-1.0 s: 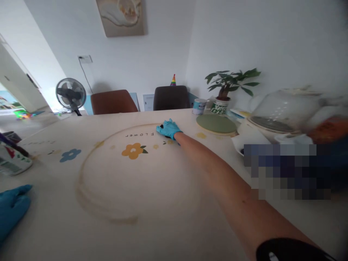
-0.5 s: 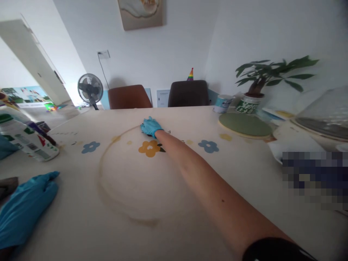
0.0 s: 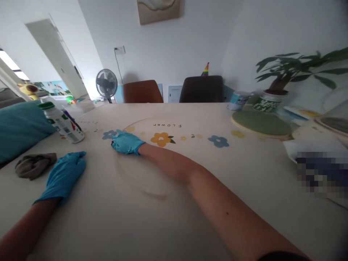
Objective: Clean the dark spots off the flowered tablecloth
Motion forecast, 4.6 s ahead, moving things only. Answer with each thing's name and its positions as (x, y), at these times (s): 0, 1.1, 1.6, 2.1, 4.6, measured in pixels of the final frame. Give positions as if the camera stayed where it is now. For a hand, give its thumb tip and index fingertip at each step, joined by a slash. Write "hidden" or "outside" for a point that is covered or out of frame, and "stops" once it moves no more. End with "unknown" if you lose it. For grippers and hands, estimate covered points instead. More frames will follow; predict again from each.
small dark scouring pad: (114, 144) (196, 143) (169, 134) (146, 166) (189, 176)
right hand: (111, 146)/(112, 145) (197, 143)/(190, 139) (167, 127)/(166, 129) (145, 171)/(139, 166) (191, 182)/(178, 168)

